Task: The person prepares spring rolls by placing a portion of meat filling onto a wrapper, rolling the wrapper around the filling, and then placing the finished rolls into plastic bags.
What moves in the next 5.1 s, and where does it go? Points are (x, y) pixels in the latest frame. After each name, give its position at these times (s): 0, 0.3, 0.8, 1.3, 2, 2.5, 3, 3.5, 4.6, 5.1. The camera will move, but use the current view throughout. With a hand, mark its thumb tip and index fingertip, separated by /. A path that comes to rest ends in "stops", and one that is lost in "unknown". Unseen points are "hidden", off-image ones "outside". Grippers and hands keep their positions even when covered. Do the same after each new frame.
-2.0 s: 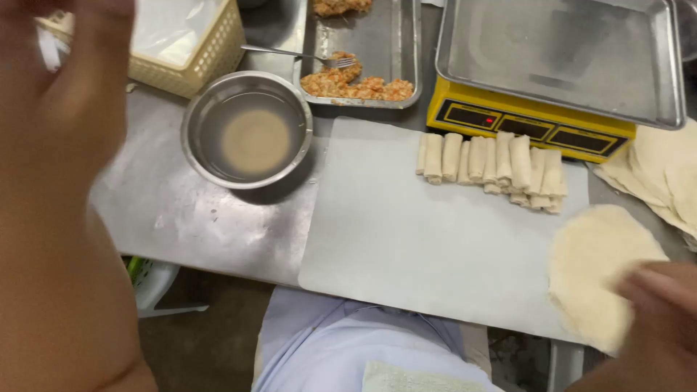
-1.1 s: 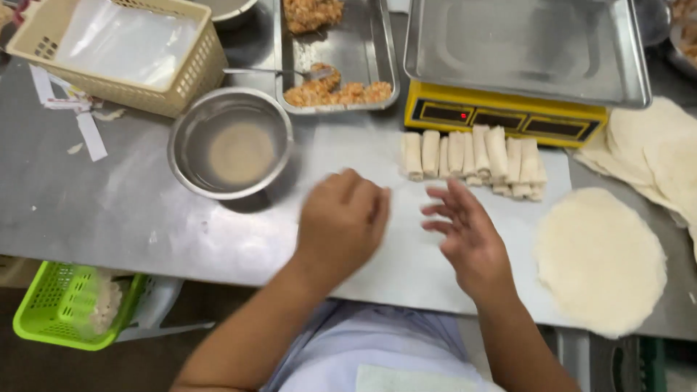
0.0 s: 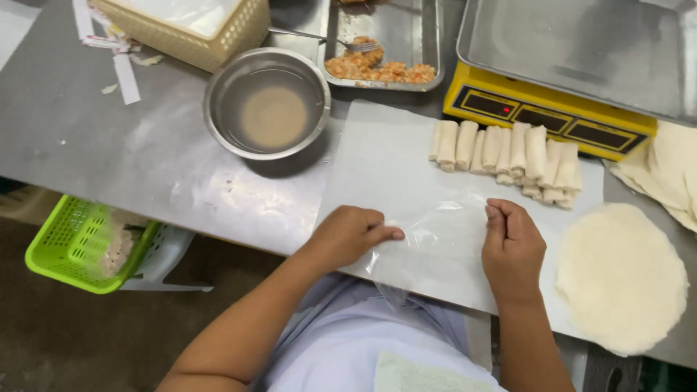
clear plastic bag: (430, 240) (412, 238) (375, 207) (350, 202) stops
spring roll: hidden hidden hidden (453, 223) (451, 250) (460, 259) hidden hidden hidden (444, 252)
spring roll: hidden hidden hidden (462, 224) (455, 241) (461, 253) (449, 255) hidden (451, 249) (448, 248)
spring roll: hidden hidden hidden (467, 195) (467, 195) (459, 199) (465, 246) (462, 239) (469, 239) (471, 235)
spring roll: hidden hidden hidden (474, 179) (474, 179) (474, 179) (474, 179) (479, 230) (490, 231) (498, 229)
spring roll: hidden hidden hidden (476, 166) (476, 166) (476, 166) (476, 166) (491, 217) (515, 222) (515, 222)
left hand: (395, 236)/(379, 238) (361, 215)/(353, 221) (389, 219)/(395, 204) (454, 229)/(449, 195) (438, 233)/(435, 229) (478, 269)/(460, 236) (464, 263)/(464, 225) (470, 263)/(472, 219) (473, 264)/(465, 215) (465, 230)/(471, 218)
right hand: (498, 208)/(492, 208) (492, 197)/(491, 195) (429, 176)/(434, 153) (504, 218)/(505, 208) (467, 249)/(463, 235) (466, 212)/(475, 199) (483, 227)/(478, 216) (480, 250)/(476, 242) (478, 254)/(481, 240) (495, 250)/(493, 237)

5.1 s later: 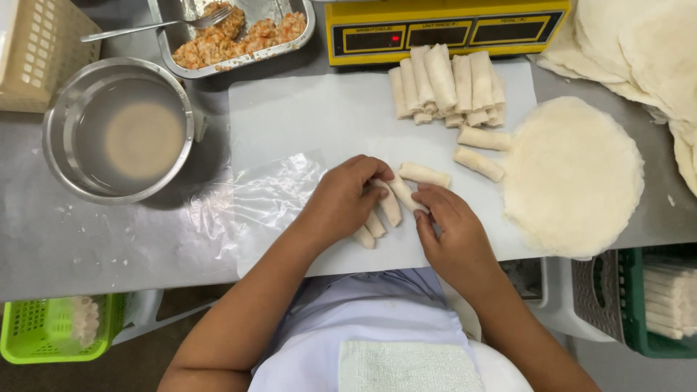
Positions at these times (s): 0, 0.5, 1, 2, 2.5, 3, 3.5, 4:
spring roll: (364, 236) (364, 236) (368, 244) (382, 234) (387, 239) (384, 240) (380, 240) (374, 231)
spring roll: (374, 223) (367, 216) (374, 228) (382, 220) (389, 224) (386, 224) (384, 226) (379, 217)
spring roll: (405, 194) (387, 189) (393, 204) (395, 193) (399, 198) (393, 199) (387, 202) (376, 196)
spring roll: (425, 175) (425, 175) (405, 182) (393, 179) (397, 183) (392, 184) (385, 187) (386, 183)
spring roll: (485, 138) (485, 138) (485, 138) (485, 138) (473, 145) (398, 165) (383, 168) (390, 167)
left hand: (385, 197)/(388, 181) (363, 176)/(372, 158) (369, 196)/(382, 164) (373, 186)/(369, 144) (370, 187)/(368, 147) (368, 178)/(366, 141) (369, 178)/(372, 143) (365, 179)/(372, 141)
right hand: (419, 210)/(414, 196) (377, 230)/(389, 188) (418, 197)/(419, 183) (395, 201)/(403, 165) (488, 153)/(493, 145) (407, 173)/(402, 161) (377, 249)/(384, 166) (357, 245)/(371, 167)

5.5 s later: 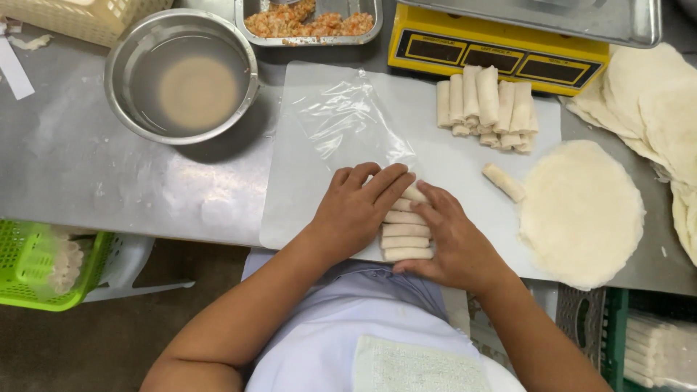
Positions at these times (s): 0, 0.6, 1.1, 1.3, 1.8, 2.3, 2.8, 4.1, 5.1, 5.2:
clear plastic bag: (351, 122) (349, 130) (349, 136) (349, 136) (354, 127) (354, 127) (368, 131) (351, 147) stops
spring roll: (407, 254) (393, 232) (385, 228) (382, 226) (367, 216) (352, 206) (337, 196) (346, 209) (344, 199) (344, 199)
spring roll: (405, 242) (396, 219) (392, 217) (390, 216) (375, 210) (361, 203) (346, 196) (355, 200) (355, 194) (355, 194)
spring roll: (405, 230) (403, 207) (401, 208) (400, 209) (386, 205) (372, 202) (358, 199) (365, 192) (365, 185) (365, 185)
spring roll: (404, 218) (411, 198) (409, 199) (408, 199) (395, 200) (382, 201) (370, 201) (372, 183) (373, 178) (373, 178)
spring roll: (404, 205) (416, 190) (402, 192) (412, 189) (398, 209) (390, 205) (382, 202) (381, 177) (379, 170) (379, 170)
spring roll: (414, 194) (421, 181) (406, 181) (418, 181) (408, 202) (407, 196) (394, 202) (388, 169) (387, 163) (387, 163)
left hand: (388, 200)/(408, 172) (368, 205)/(369, 199) (368, 216)/(368, 204) (367, 216)/(369, 203) (396, 233)/(404, 200) (409, 213)/(412, 188) (342, 141)/(335, 110) (351, 226)/(346, 211) (339, 222)/(346, 199) (336, 225)/(342, 203)
right hand: (394, 272)/(408, 207) (375, 250)/(400, 207) (375, 216)/(375, 178) (383, 244)/(402, 192) (419, 201)/(418, 189) (415, 191)/(413, 190) (410, 205)/(407, 204) (359, 230)/(377, 192) (364, 220)/(364, 195) (362, 222)/(365, 196)

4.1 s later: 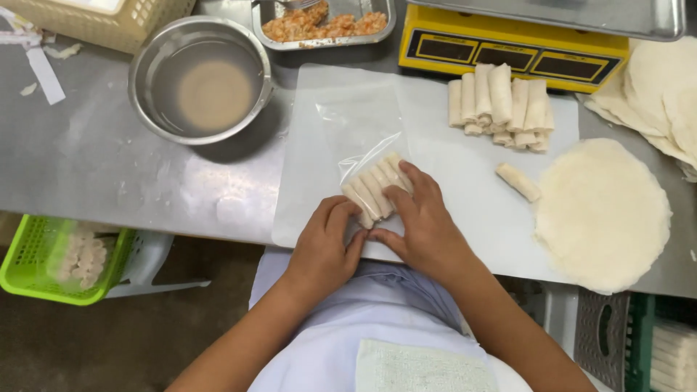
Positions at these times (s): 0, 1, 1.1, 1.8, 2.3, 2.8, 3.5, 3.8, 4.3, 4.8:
clear plastic bag: (363, 147) (363, 142) (363, 142) (342, 142) (343, 133) (347, 129) (347, 132) (348, 130) (348, 156) (342, 159)
spring roll: (357, 208) (355, 199) (355, 199) (333, 165) hidden hidden hidden hidden (325, 169) (313, 148)
spring roll: (366, 199) (366, 193) (366, 194) (347, 162) hidden hidden hidden hidden (337, 166) (326, 148)
spring roll: (376, 192) (376, 184) (376, 184) (359, 161) hidden hidden hidden hidden (348, 161) (338, 149)
spring roll: (383, 183) (384, 177) (384, 177) (365, 166) hidden hidden hidden hidden (358, 155) (350, 150)
spring roll: (392, 176) (390, 170) (390, 170) (379, 167) (371, 165) hidden hidden hidden (369, 149) (361, 148)
spring roll: (400, 169) (398, 163) (398, 163) (389, 164) (382, 165) (388, 155) (389, 159) (382, 144) (378, 142) (373, 142)
left hand: (361, 225)/(357, 210) (350, 221)/(357, 199) (346, 224)/(352, 202) (343, 232)/(348, 214) (386, 194)/(372, 162) (392, 185)/(391, 167) (388, 194)/(386, 176) (389, 169)/(387, 168) (336, 212)/(341, 192) (329, 218)/(340, 197)
right hand: (370, 230)/(388, 191) (374, 219)/(375, 194) (373, 221)/(376, 195) (356, 183)/(368, 156) (399, 195)/(396, 172) (401, 189)/(396, 173) (400, 197)/(396, 179) (397, 203)/(392, 189) (390, 199)/(374, 179) (365, 179)/(366, 150)

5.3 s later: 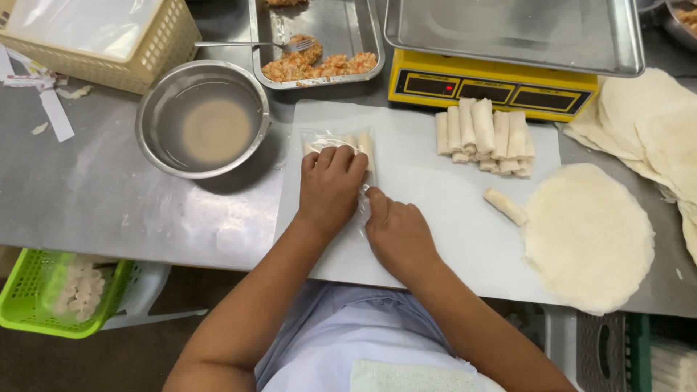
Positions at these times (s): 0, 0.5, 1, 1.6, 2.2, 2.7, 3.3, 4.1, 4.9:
clear plastic bag: (339, 174) (362, 196) (371, 222) (364, 222) (361, 221) (358, 223) (366, 219) (355, 215) (359, 223)
spring roll: (320, 191) (330, 202) (345, 243) (331, 241) (331, 240) (327, 239) (336, 236) (315, 218) (326, 245)
spring roll: (331, 187) (339, 194) (349, 231) (334, 228) (332, 228) (330, 228) (338, 223) (325, 209) (331, 234)
spring roll: (341, 185) (348, 189) (353, 220) (339, 217) (337, 218) (335, 216) (343, 212) (334, 202) (337, 222)
spring roll: (351, 183) (358, 183) (357, 209) (343, 206) (343, 207) (340, 206) (348, 202) (343, 195) (341, 209)
spring roll: (362, 178) (367, 176) (360, 199) (347, 195) (345, 195) (345, 195) (352, 194) (352, 189) (343, 198)
spring roll: (372, 171) (376, 167) (365, 188) (352, 184) (349, 183) (350, 184) (359, 184) (360, 181) (346, 187)
left hand: (359, 169)/(358, 171) (364, 252)/(376, 241) (343, 209)/(348, 190) (332, 148)/(355, 148) (311, 175)/(336, 162) (310, 208)/(309, 186) (302, 230)/(313, 222) (375, 270)/(386, 269) (329, 218)/(322, 191)
right hand: (378, 218)/(373, 196) (385, 250)/(376, 233) (396, 246)/(378, 229) (391, 244)/(366, 215) (384, 244)/(367, 230) (376, 251)/(361, 256) (375, 241)/(349, 228) (360, 265)/(343, 251) (376, 243)/(352, 228)

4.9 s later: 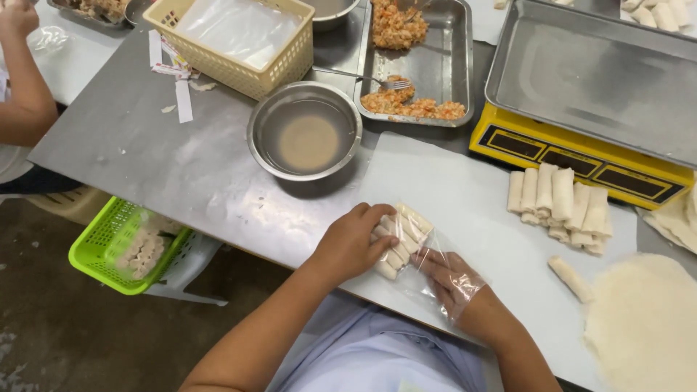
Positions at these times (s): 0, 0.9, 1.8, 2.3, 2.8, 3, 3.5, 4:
clear plastic bag: (420, 256) (415, 255) (413, 267) (415, 278) (416, 271) (418, 278) (403, 256) (405, 253)
spring roll: (383, 269) (378, 262) (373, 270) (371, 276) (368, 269) (367, 267) (365, 260) (368, 261)
spring roll: (391, 259) (385, 252) (382, 263) hidden hidden hidden (372, 251) (374, 252)
spring roll: (399, 249) (393, 242) (391, 257) hidden hidden hidden (380, 241) (380, 243)
spring roll: (405, 238) (401, 233) (401, 250) hidden hidden hidden (387, 232) (387, 233)
spring roll: (409, 229) (407, 225) (408, 241) hidden hidden hidden (394, 223) (394, 222)
spring roll: (415, 219) (414, 217) (416, 233) hidden hidden hidden (401, 215) (400, 212)
left hand: (394, 244)/(392, 217) (382, 224)/(382, 212) (414, 227)/(417, 225) (430, 240)/(421, 238) (432, 243)/(435, 231) (430, 256)/(433, 239) (368, 221)/(370, 208) (378, 225)/(389, 211)
right hand: (432, 280)/(411, 259) (427, 288)/(408, 268) (430, 281)/(418, 249) (418, 291)/(411, 261) (409, 288)/(406, 268) (405, 284)/(403, 265) (413, 279)/(406, 254) (400, 285)/(394, 255)

